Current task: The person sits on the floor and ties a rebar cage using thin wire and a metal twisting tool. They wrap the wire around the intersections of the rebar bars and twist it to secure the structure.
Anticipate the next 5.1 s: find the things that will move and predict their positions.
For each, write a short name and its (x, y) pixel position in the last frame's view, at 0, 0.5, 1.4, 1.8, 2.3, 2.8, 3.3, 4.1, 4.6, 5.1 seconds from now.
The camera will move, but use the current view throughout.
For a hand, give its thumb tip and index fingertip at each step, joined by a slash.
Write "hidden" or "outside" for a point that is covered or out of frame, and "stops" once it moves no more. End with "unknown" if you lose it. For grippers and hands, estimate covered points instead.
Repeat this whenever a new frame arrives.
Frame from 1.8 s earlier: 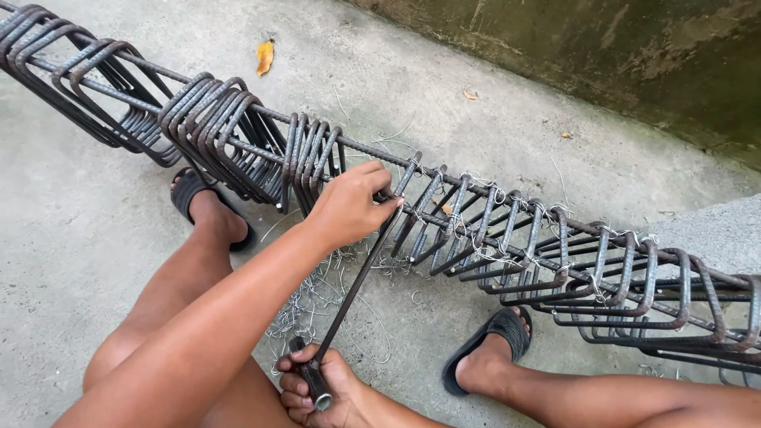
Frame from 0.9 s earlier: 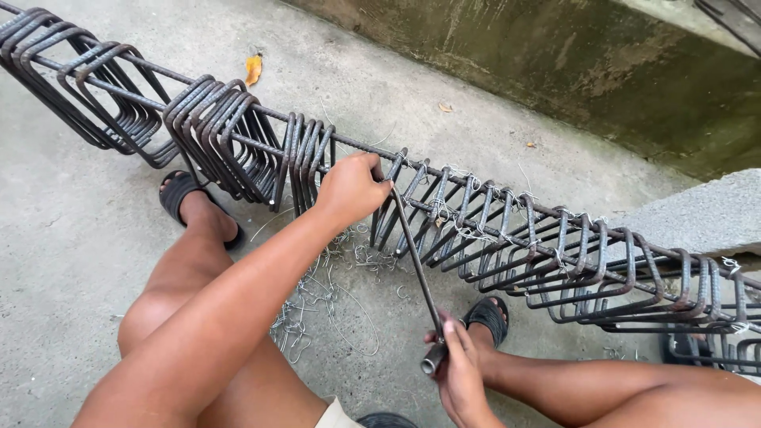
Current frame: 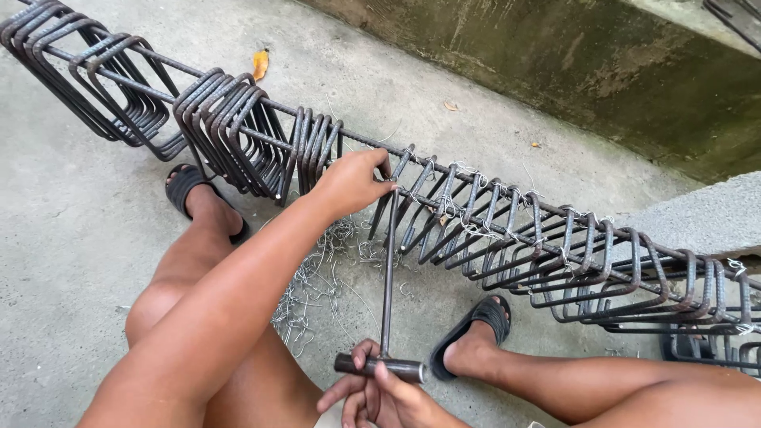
T-handled metal twisting tool: (388, 297) (405, 293) (416, 284) (423, 269) (506, 184) (510, 173) (502, 145) (491, 145) (438, 89) (329, 87)
thin silver tie wire: (396, 188) (393, 183) (386, 183) (386, 182) (388, 182) (385, 188) (386, 186) (380, 202) (387, 208) (391, 184)
left hand: (390, 186)/(379, 179) (387, 184)/(377, 177) (374, 185)/(380, 183) (374, 186)/(387, 184) (383, 189)/(381, 179) (390, 189)/(388, 166) (392, 187)/(387, 162) (384, 209)/(392, 148) (385, 210)/(393, 154) (388, 214)/(400, 154)
right hand: (381, 363)/(362, 369) (388, 376)/(390, 374) (400, 341)/(420, 288) (405, 341)/(425, 265) (554, 200)/(544, 187) (558, 181)/(560, 182) (544, 139)/(554, 130) (538, 95)/(539, 104) (446, 6)/(459, 20) (248, 21)/(230, 1)

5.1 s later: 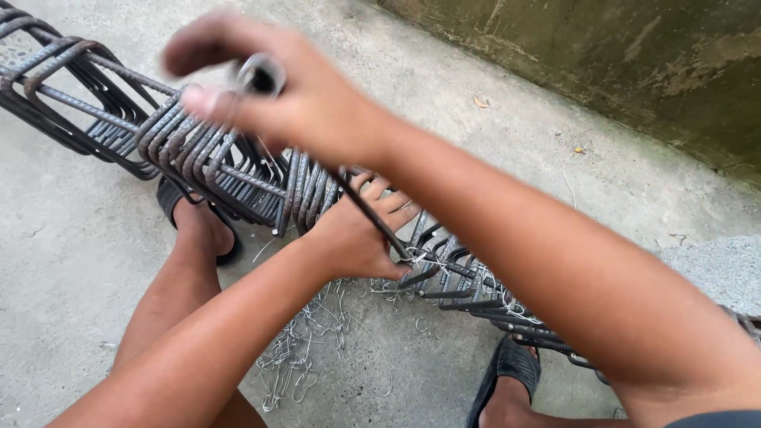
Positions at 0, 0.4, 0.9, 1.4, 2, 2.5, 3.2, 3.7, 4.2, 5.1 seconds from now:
T-handled metal twisting tool: (333, 176) (336, 252) (359, 359) (397, 300) (400, 283) (351, 409) (454, 377) (519, 377) (527, 236) (495, 247)
thin silver tie wire: (414, 254) (419, 256) (426, 260) (407, 226) (410, 230) (423, 263) stops
left hand: (408, 275)/(424, 200) (409, 266)/(437, 188) (379, 266)/(403, 173) (344, 230)/(341, 183) (388, 252)/(399, 192) (320, 207)/(324, 180) (351, 215)/(347, 196) (377, 253)/(395, 166) (388, 263)/(420, 170) (410, 278)/(430, 182)
right hand: (197, 102)/(172, 57) (132, 275)/(115, 195) outside (407, 363)/(388, 363) (391, 334)/(390, 331) outside (478, 385)/(480, 377) (564, 395)/(587, 386) (568, 258)/(572, 262) (531, 271)/(545, 283)

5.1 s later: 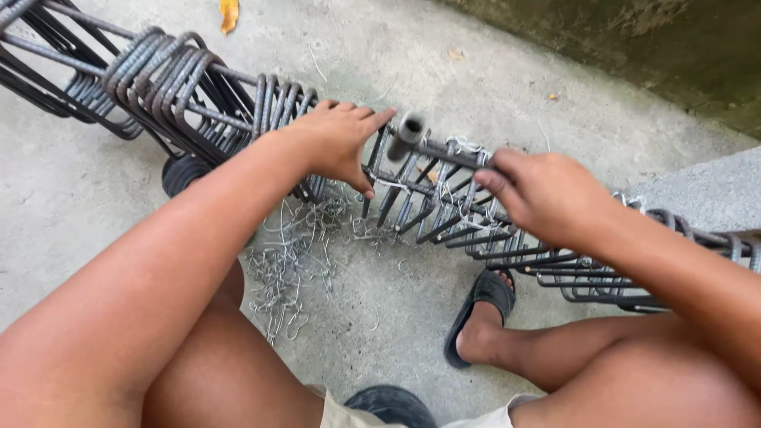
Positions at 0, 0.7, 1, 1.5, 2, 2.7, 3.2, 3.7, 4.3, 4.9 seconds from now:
T-handled metal twisting tool: (452, 157) (444, 149) (435, 200) (475, 138) (498, 72) (457, 95) (464, 126) (481, 127) (482, 124) (487, 118)
left hand: (379, 200)/(394, 108) (377, 200)/(392, 100) (377, 201)/(395, 100) (379, 203)/(397, 101) (380, 204)/(386, 106) (385, 204)/(380, 115) (385, 200)/(377, 118) (206, 195)/(377, 296) (202, 161)/(203, 161) (208, 163)/(210, 159)
right hand: (484, 174)/(501, 188) (481, 179)/(499, 201) (464, 212)/(489, 226) (501, 164)/(523, 193) (513, 107)/(521, 145) (478, 121)/(497, 142) (483, 142)/(502, 166) (501, 149)/(519, 180) (506, 139)/(525, 174) (511, 135)/(531, 172)

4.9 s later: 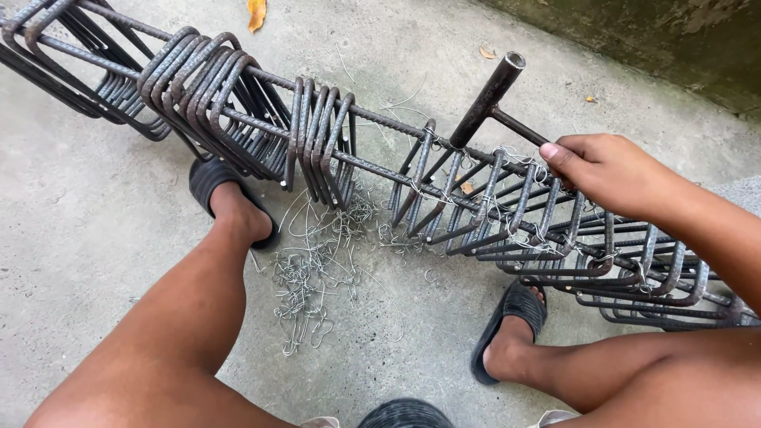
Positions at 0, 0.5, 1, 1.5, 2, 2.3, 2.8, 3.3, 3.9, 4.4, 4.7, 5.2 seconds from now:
T-handled metal twisting tool: (523, 131) (534, 138) (607, 117) (606, 109) (548, 95) (516, 119) (459, 154) (488, 158) (552, 209) stops
bent silver tie wire: hidden hidden hidden hidden hidden hidden hidden (432, 176) (468, 180) (490, 135) (502, 123) (493, 160)
left hand: (232, 171)/(233, 166) (254, 189)/(257, 185) (409, 404)/(389, 381) (426, 266)/(422, 266) (431, 272)/(431, 273) (431, 313)/(430, 312) (410, 210)/(379, 225) (417, 159)/(418, 171) (460, 145)/(467, 151) (505, 171)/(499, 162) (506, 159)/(503, 160) (484, 170)/(473, 177)
right hand: (548, 149)/(568, 188) (560, 159)/(575, 192) (627, 153)/(623, 183) (612, 160)/(610, 158) (584, 139)/(589, 138) (539, 147)/(551, 151) (487, 171)/(500, 173) (509, 162)/(516, 159) (502, 193)/(498, 193) (526, 171)/(523, 163) (528, 162)/(527, 154) (541, 174)/(533, 176)

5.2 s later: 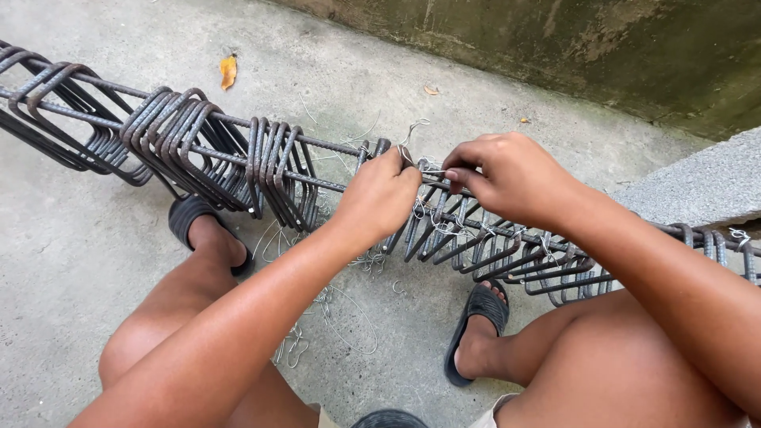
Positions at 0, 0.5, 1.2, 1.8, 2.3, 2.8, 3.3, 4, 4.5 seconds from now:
bent silver tie wire: (419, 166) (428, 176) (433, 151) (444, 125) (443, 147) (436, 147) (428, 142) (429, 167) (430, 177)
left hand: (412, 174)/(408, 183) (386, 171)/(380, 173) (414, 129)/(427, 146) (416, 117)/(415, 126) (410, 149)/(412, 176) (419, 164)/(404, 169) (410, 124)/(424, 169) (414, 185)/(412, 180) (422, 174)/(415, 194)
right hand: (455, 173)/(449, 176) (471, 179)/(475, 190) (433, 159)/(416, 179) (433, 148)/(427, 163) (463, 120)/(458, 122) (452, 147)/(458, 150) (434, 142)/(435, 134) (443, 187)/(455, 186) (418, 189)/(417, 156)

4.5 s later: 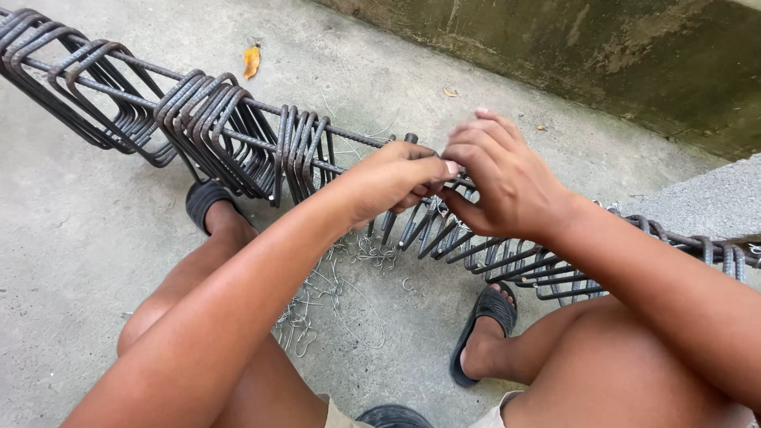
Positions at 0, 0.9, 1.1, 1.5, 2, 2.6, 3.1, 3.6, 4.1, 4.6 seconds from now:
bent silver tie wire: (454, 174) (460, 248) (458, 238) (454, 205) (467, 207) (436, 265) (435, 269) (435, 272) (435, 275) (432, 216)
left hand: (448, 170)/(439, 189) (454, 253)/(440, 271) (463, 250)/(443, 270) (454, 190)/(438, 211) (464, 202)/(441, 222) (425, 253)/(416, 280) (291, 80)/(306, 101) (210, 171)/(212, 173) (345, 260)/(352, 239) (399, 219)/(365, 222)
right hand: (440, 185)/(442, 153) (458, 266)/(476, 245) (460, 255)/(470, 236) (460, 217)/(441, 182) (470, 213)/(468, 191) (442, 275)/(438, 253) (491, 345)/(502, 338) (480, 309)/(494, 308) (475, 186)/(446, 209) (463, 226)/(468, 216)

